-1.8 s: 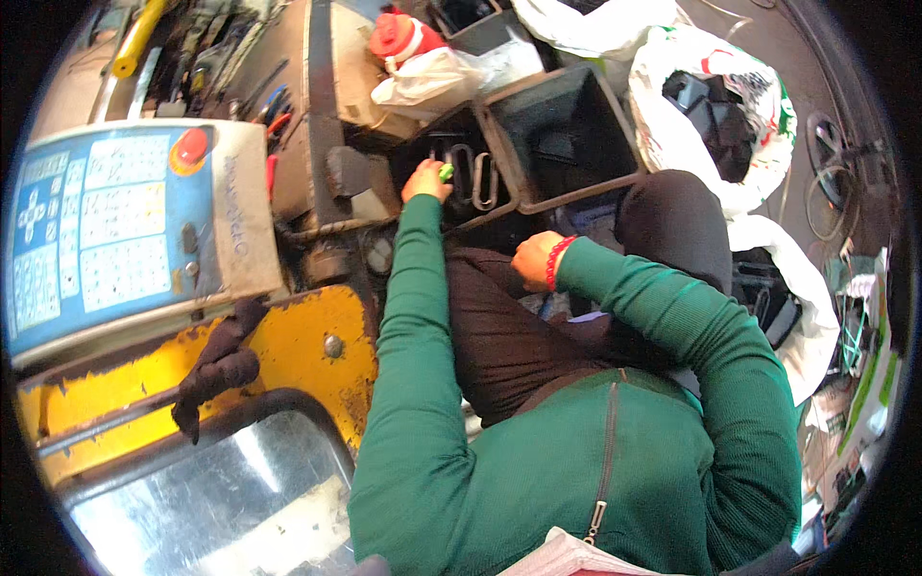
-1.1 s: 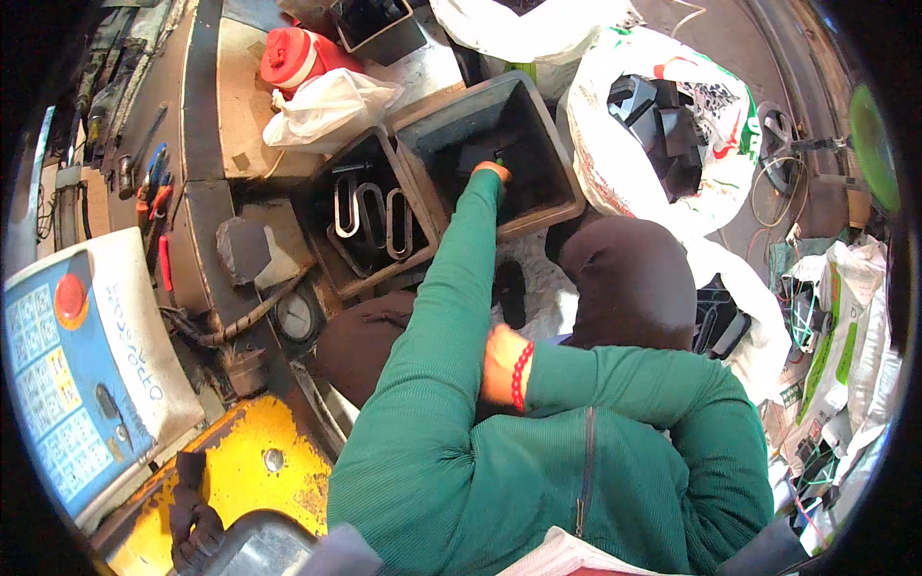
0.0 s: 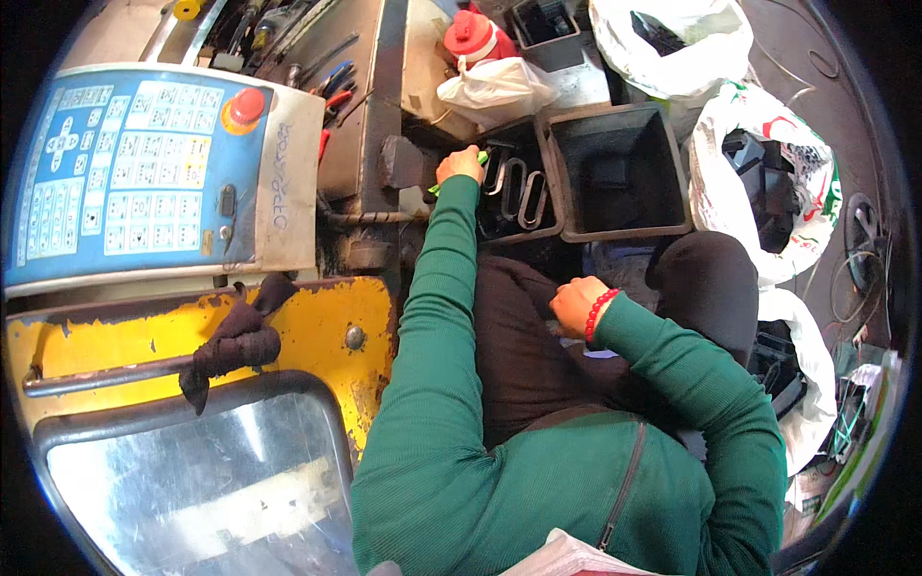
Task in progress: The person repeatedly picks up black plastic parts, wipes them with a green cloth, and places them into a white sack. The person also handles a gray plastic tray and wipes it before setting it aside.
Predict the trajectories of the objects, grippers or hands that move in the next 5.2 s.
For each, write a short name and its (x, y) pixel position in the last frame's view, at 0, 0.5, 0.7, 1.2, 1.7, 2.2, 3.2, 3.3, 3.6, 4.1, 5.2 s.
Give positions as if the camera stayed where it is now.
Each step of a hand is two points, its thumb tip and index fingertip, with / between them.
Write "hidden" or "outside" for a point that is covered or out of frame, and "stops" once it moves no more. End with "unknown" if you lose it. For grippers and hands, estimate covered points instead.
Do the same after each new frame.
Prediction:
green utility knife: (473, 161) (481, 152) (550, 130) (578, 191) (574, 119) (451, 203) (454, 176) (452, 176) (447, 176) (516, 165) (567, 165)
black plastic sleeve: (606, 171) (606, 171) (606, 171) (603, 174) (589, 134) (458, 207) (464, 222) stops
black plastic sleeve: hidden hidden hidden hidden hidden hidden hidden hidden (621, 191) (600, 172) (625, 129)
left hand: (474, 163)/(472, 158) (489, 160)/(476, 153) (555, 143)/(547, 127) (614, 184)/(610, 183) (582, 134)/(565, 120) (453, 214)/(434, 205) (476, 170)/(464, 160) (472, 172)/(461, 161) (468, 172)/(457, 161) (534, 168)/(523, 161) (606, 161)/(600, 142)
right hand: (562, 324)/(569, 313) (561, 323)/(563, 317) (559, 329)/(560, 328) (566, 362)/(571, 358) (563, 356)/(567, 343) (568, 345)/(576, 335) (635, 198)/(626, 191) (632, 201)/(624, 193) (622, 209)/(622, 204) (610, 165)/(615, 165) (670, 101)/(648, 93)

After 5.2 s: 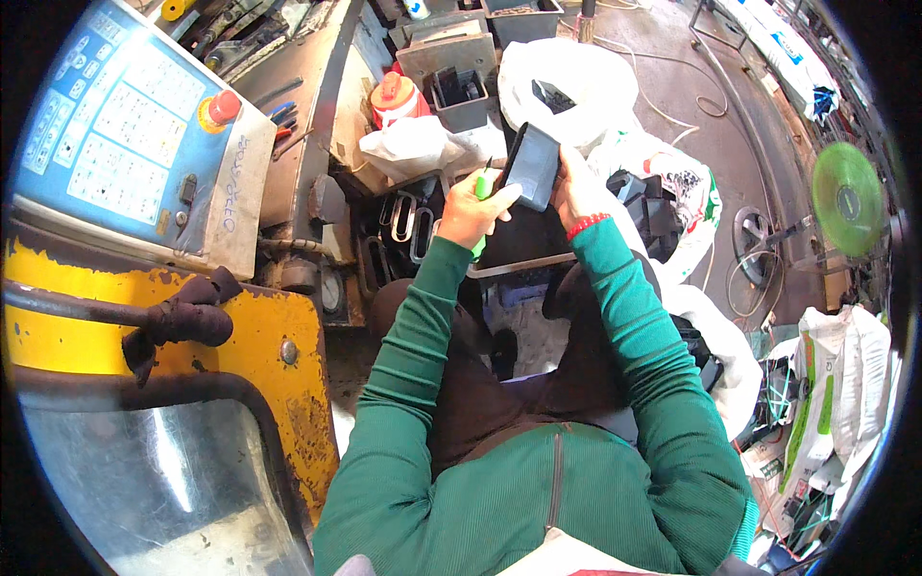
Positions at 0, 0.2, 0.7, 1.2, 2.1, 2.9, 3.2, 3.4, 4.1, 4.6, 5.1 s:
green utility knife: (481, 197) (456, 178) (457, 179) (539, 208) (487, 165) hidden hidden hidden (395, 201) (419, 248) (402, 238)
gray plastic bin: (519, 228) (519, 228) (519, 228) (519, 228) (519, 228) (519, 228) (519, 228) (519, 228) (524, 217) (523, 226) (542, 225)
black plastic sleeve: (530, 167) (515, 174) (541, 186) (550, 166) (558, 171) (552, 179) (635, 181) (665, 210) hidden hidden hidden
left hand: (515, 191)/(509, 179) (491, 178)/(486, 164) (487, 175)/(485, 171) (551, 199)/(515, 156) (501, 160)/(475, 159) (481, 159)/(464, 165) (452, 161)/(444, 166) (442, 161)/(433, 167) (409, 201)/(398, 208) (425, 262)/(418, 258) (427, 305)/(420, 294)
right hand: (568, 143)/(549, 140) (574, 156)/(553, 141) (549, 196)/(542, 166) (552, 193)/(557, 153) (555, 194)/(565, 159) (554, 201)/(560, 163) (626, 195)/(640, 171) (650, 214)/(680, 185) (527, 270)/(527, 267) (535, 276)/(531, 275) (573, 267)/(561, 266)

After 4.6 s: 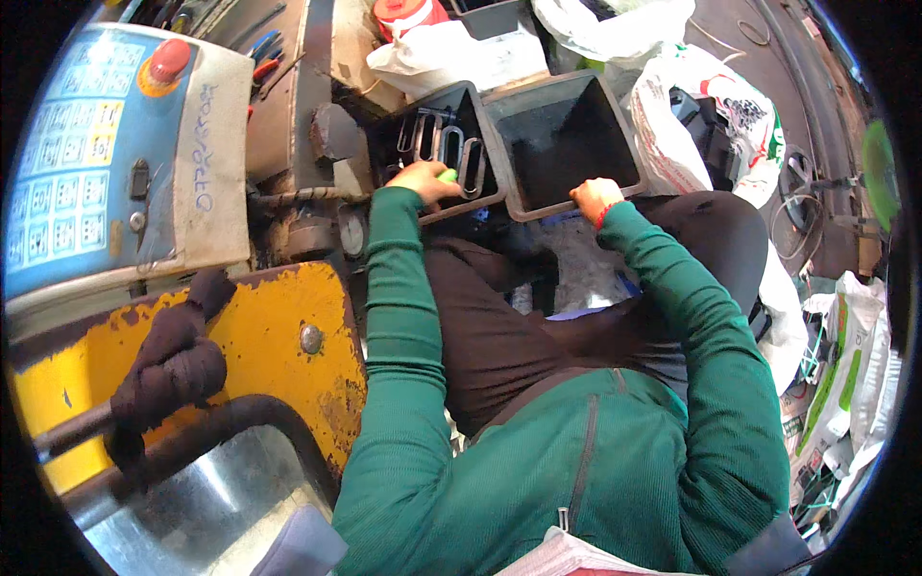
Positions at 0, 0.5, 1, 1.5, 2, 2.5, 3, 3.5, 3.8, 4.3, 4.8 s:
green utility knife: (447, 177) (426, 169) (402, 161) (443, 143) (398, 190) (388, 197) (391, 196) (402, 191) (399, 191) (400, 189) (404, 180)
gray plastic bin: (562, 144) (589, 146) (629, 108) (721, 88) (689, 31) (557, 48) (550, 48) (563, 47) outside outside outside
left hand: (456, 193)/(446, 189) (461, 239)/(451, 226) (422, 151)/(414, 141) (453, 96)/(454, 85) (382, 143)/(391, 133) (374, 153)/(383, 144) (382, 148)/(391, 139) (395, 145)/(405, 139) (392, 144)/(401, 137) (396, 142)/(403, 138) (399, 137)/(406, 131)
right hand: (579, 200)/(575, 199) (625, 195)/(611, 192) (673, 228)/(652, 207) (706, 220)/(695, 194) (685, 153)/(667, 124) (574, 136)/(551, 117) (579, 137)/(559, 119) (583, 134)/(564, 117) (587, 68)/(568, 38) outside (698, 8)/(677, 0)

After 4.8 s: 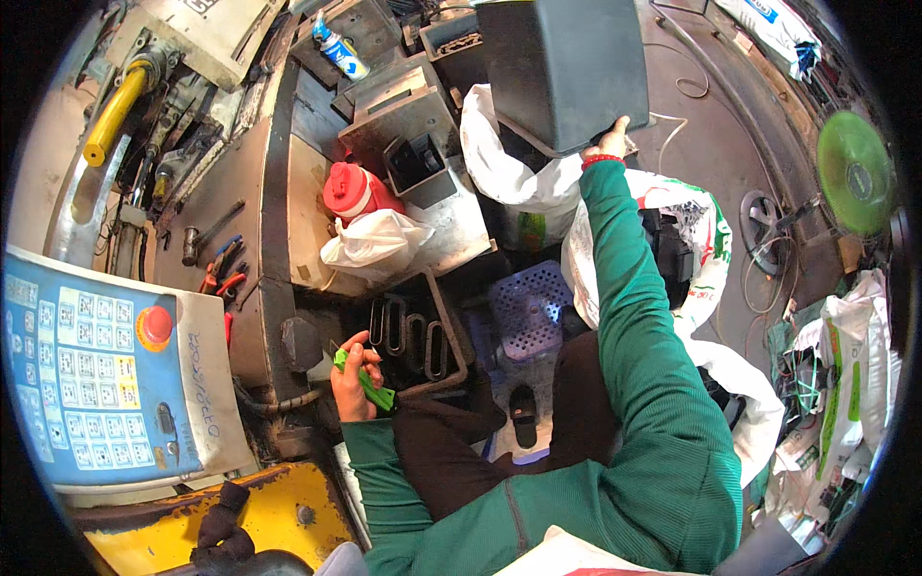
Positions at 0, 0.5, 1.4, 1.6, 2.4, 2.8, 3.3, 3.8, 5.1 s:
green utility knife: (364, 380) (365, 378) (354, 383) (351, 386) (398, 356) (433, 374) (424, 377) (417, 379) (373, 357)
gray plastic bin: (565, 72) (575, 64) (536, 350) (533, 356) (520, 321) (524, 321) (505, 309) (500, 317) (501, 331)
left hand: (355, 345)/(362, 333) (357, 341)/(363, 329) (339, 351)/(346, 340) (336, 355)/(342, 344) (415, 367)/(414, 356) (450, 371)/(444, 360) (443, 376)/(435, 361) (443, 370)/(439, 365) (391, 344)/(382, 332)
right hand: (627, 117)/(606, 111) (649, 112)/(625, 104) (565, 395)/(557, 378) (557, 405)/(542, 394) (525, 340)/(527, 334) (535, 362)/(537, 360) (520, 360)/(516, 358) (520, 370)/(512, 366) (474, 234)/(472, 225)

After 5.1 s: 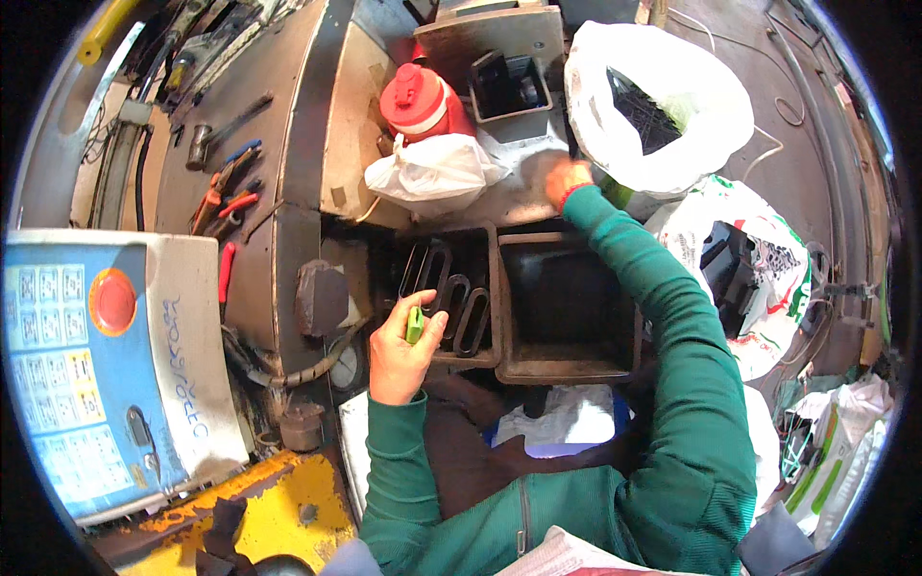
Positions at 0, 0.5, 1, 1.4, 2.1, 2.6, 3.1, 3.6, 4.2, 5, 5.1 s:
green utility knife: (415, 325) (410, 320) (480, 391) (295, 494) (142, 540) (135, 503) (131, 493) (133, 510) hidden hidden hidden
yellow sliding machine door with window: (252, 533) (252, 533) outside outside hidden hidden hidden hidden outside outside outside
left hand: (443, 315)/(432, 295) (437, 320)/(425, 304) (502, 404)/(479, 377) (353, 493)/(326, 459) (115, 533)/(116, 527) (111, 477)/(112, 477) (108, 469)/(109, 468) (96, 495)/(97, 490) unknown
right hand: (554, 187)/(552, 175) (567, 178)/(569, 170) (194, 574)/(146, 539) outside outside (545, 476)/(534, 474) (529, 468)/(521, 463) (517, 518)/(499, 513) outside outside unknown

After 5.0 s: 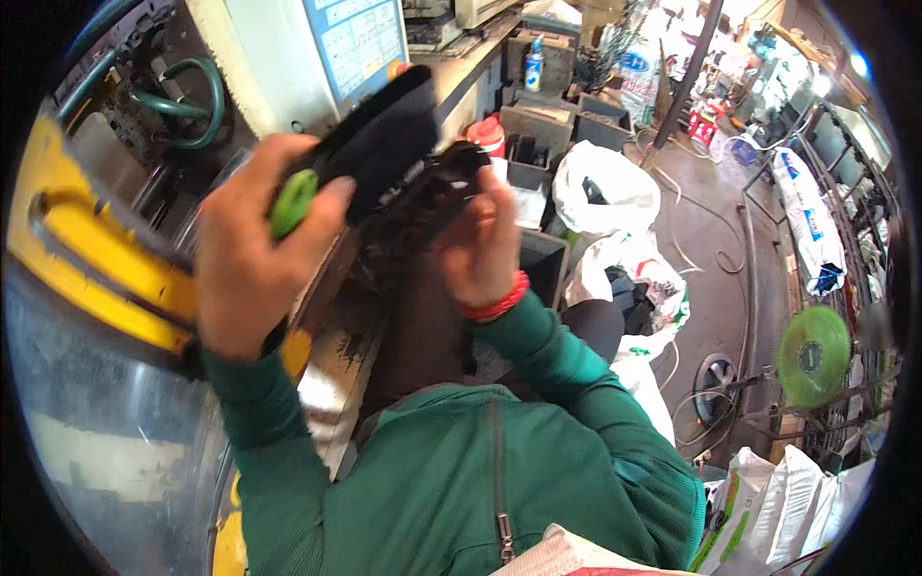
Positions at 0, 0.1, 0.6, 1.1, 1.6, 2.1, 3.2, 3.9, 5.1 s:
green utility knife: (292, 203) (334, 179) (451, 157) (496, 244) (532, 321) (513, 301) (565, 288) hidden (554, 308)
yellow sliding machine door with window: (101, 389) (116, 357) (180, 238) (245, 205) stops
black plastic sleeve: (375, 141) (411, 153) (478, 183) (512, 266) hidden hidden hidden hidden hidden
black plastic sleeve: (425, 206) (469, 209) (543, 227) (599, 365) (556, 351) (595, 343) (591, 335) (569, 327) (598, 335)
thin black plastic sprue: hidden hidden (514, 222) (521, 292) (525, 358) (588, 333) (571, 281) (583, 276) hidden
left hand: (321, 195)/(300, 165) (386, 184)/(363, 166) (475, 185)/(460, 166) (509, 260)/(501, 261) (541, 327)/(558, 313) (577, 327)/(578, 302) (583, 292)/(579, 294) (579, 286)/(575, 297) (562, 323)/(568, 301)
right hand: (480, 170)/(433, 155) (524, 172)/(490, 152) (565, 193)/(524, 194) (608, 331)/(561, 326) (570, 311)/(532, 315) (617, 332)/(606, 320) (615, 330)/(610, 315) (580, 324)/(585, 306) (625, 319)/(610, 309)

